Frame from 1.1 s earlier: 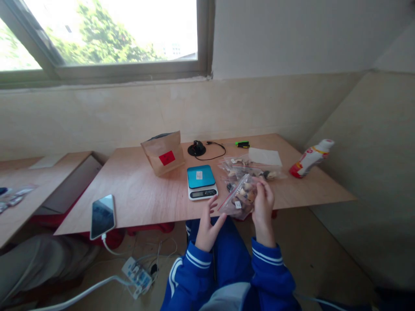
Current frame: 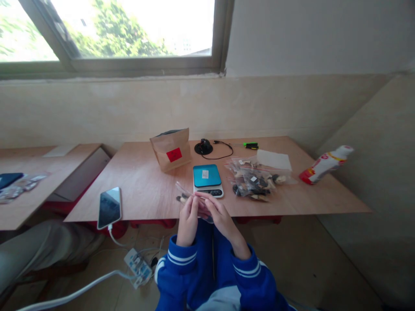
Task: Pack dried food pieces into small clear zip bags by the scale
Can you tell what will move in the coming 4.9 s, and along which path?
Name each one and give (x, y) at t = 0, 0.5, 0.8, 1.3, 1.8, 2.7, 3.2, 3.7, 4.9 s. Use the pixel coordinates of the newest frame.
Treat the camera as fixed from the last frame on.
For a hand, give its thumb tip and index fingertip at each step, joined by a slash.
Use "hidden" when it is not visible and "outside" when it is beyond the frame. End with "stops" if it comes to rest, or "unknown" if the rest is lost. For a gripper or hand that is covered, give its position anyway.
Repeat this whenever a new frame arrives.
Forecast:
small clear zip bag: (193, 200) (190, 196) (180, 199) (182, 196) (186, 199) (189, 184) (191, 180) (191, 178) (176, 186)
left hand: (199, 198)/(202, 204) (198, 199)/(202, 200) (196, 201)/(199, 208) (196, 200)/(197, 209) (199, 202)/(201, 206) (179, 187)/(191, 184) (183, 180)/(184, 176) (188, 173)/(189, 174) (164, 184)/(177, 184)
right hand: (205, 200)/(195, 193) (200, 202)/(195, 193) (197, 204)/(192, 196) (198, 202)/(193, 203) (200, 197)/(197, 199) (206, 175)/(207, 173) (197, 178)/(196, 173) (196, 177)/(191, 177) (202, 167)/(198, 170)

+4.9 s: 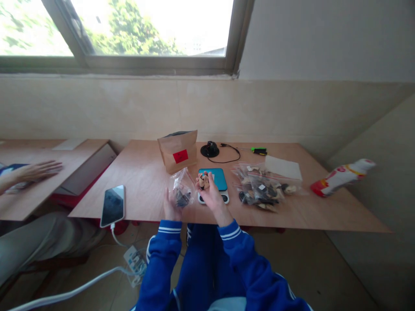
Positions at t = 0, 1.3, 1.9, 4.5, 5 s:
small clear zip bag: (182, 190) (160, 188) (160, 188) (202, 182) (196, 186)
brown paper pouch with red label: (178, 151) (191, 160) (189, 165) (189, 151) (189, 151)
handful of pale dried food pieces: (202, 181) (234, 175) (207, 156) hidden hidden
left hand: (169, 187)/(182, 186) (193, 164)/(193, 162) (195, 174)/(200, 171) (190, 176)/(187, 170) (192, 182)/(190, 183)
right hand: (209, 172)/(205, 174) (243, 167)/(237, 166) (198, 162)/(197, 161) (206, 178)/(206, 172) (193, 184)/(192, 177)

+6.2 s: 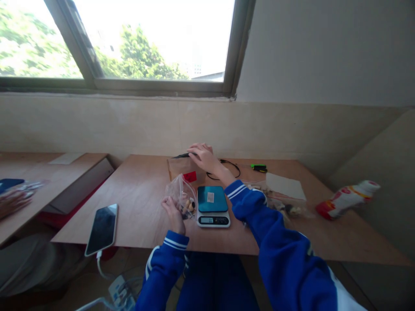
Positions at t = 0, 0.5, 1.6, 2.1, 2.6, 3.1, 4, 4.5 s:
small clear zip bag: (182, 198) (193, 180) (197, 192) (190, 193) (188, 193) (176, 201) (162, 209) (170, 202)
dark dried food chunk: hidden hidden hidden (193, 202) (191, 201) (176, 204) (158, 216) (167, 207)
left hand: (170, 196)/(171, 198) (188, 179)/(185, 177) (198, 191)/(197, 186) (185, 192)/(187, 187) (179, 197)/(178, 188) (169, 207)/(171, 201) (162, 215)/(161, 205) (171, 206)/(168, 197)
right hand: (190, 155)/(187, 155) (200, 192)/(199, 184) (205, 193)/(201, 193) (204, 195)/(202, 196) (200, 197)/(200, 195) (200, 190)/(201, 193) (182, 160)/(181, 162) (183, 164)/(187, 166)

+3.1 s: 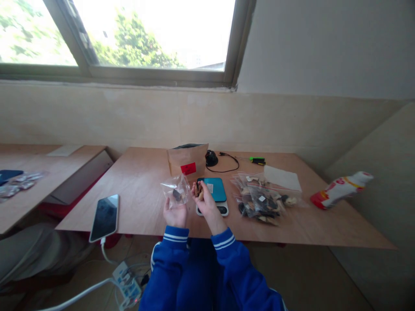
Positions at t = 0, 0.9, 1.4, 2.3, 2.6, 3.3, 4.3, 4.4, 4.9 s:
small clear zip bag: (176, 191) (162, 199) (170, 192) (176, 186) (175, 185) (189, 176) (152, 182) stops
dark dried food chunk: (176, 194) (159, 206) (167, 197) (171, 192) (170, 190) (189, 188) (201, 141) (194, 139) hidden
left hand: (169, 197)/(171, 192) (163, 205)/(161, 195) (171, 196)/(168, 187) (168, 193)/(170, 183) (167, 192)/(169, 182) (179, 181)/(185, 170) (142, 183)/(124, 188) (149, 184)/(130, 183) (169, 192)/(167, 185)
right hand: (199, 181)/(200, 183) (182, 152)/(181, 153) (183, 156)/(187, 157) (178, 149)/(183, 154) (183, 147)/(181, 151) (195, 186)/(192, 181) (201, 144)/(204, 140) (195, 141)/(196, 137) (195, 150)/(186, 147)

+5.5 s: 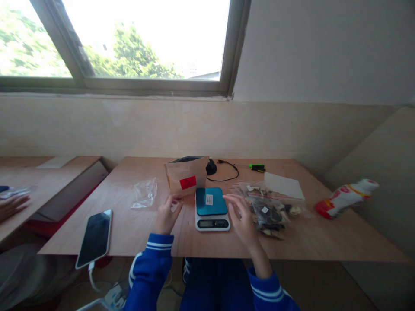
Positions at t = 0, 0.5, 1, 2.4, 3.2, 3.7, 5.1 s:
small clear zip bag: (265, 212) (265, 212) (261, 214) (205, 233) (213, 235) (213, 222) (202, 211)
left hand: (182, 201)/(181, 196) (189, 162)/(190, 163) (185, 171)/(186, 162) (215, 237)/(212, 241) (216, 242)/(211, 251) (202, 230)/(204, 215) (193, 202)/(196, 201)
right hand: (230, 203)/(223, 197) (267, 219)/(261, 212) (255, 218)/(258, 208) (219, 241)/(205, 224) (230, 224)/(218, 224) (231, 208)/(224, 201) (205, 198)/(203, 198)

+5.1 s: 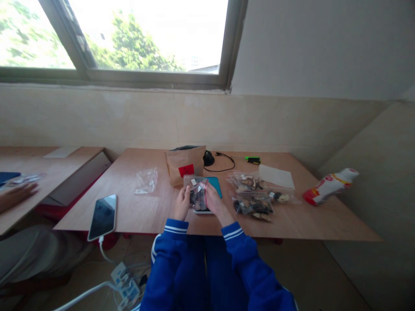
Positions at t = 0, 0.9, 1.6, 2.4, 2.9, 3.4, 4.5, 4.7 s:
small clear zip bag: (198, 194) (188, 200) (185, 199) (187, 196) (195, 200) hidden (181, 202) (180, 202)
dark dried food chunk: hidden (201, 197) (186, 145) hidden hidden hidden hidden hidden
thin dark dried food strips: hidden hidden hidden hidden hidden (202, 194) (186, 145) (187, 146)
left hand: (190, 187)/(193, 187) (179, 199)/(182, 197) (175, 198)/(180, 199) (175, 197)/(177, 193) (183, 193)/(184, 192) unknown
right hand: (201, 184)/(199, 183) (196, 197)/(192, 189) (183, 146)/(175, 144) (195, 193)/(189, 192) (190, 210)/(189, 197) (194, 201)/(198, 189) (187, 145)/(184, 141) (188, 146)/(184, 143)

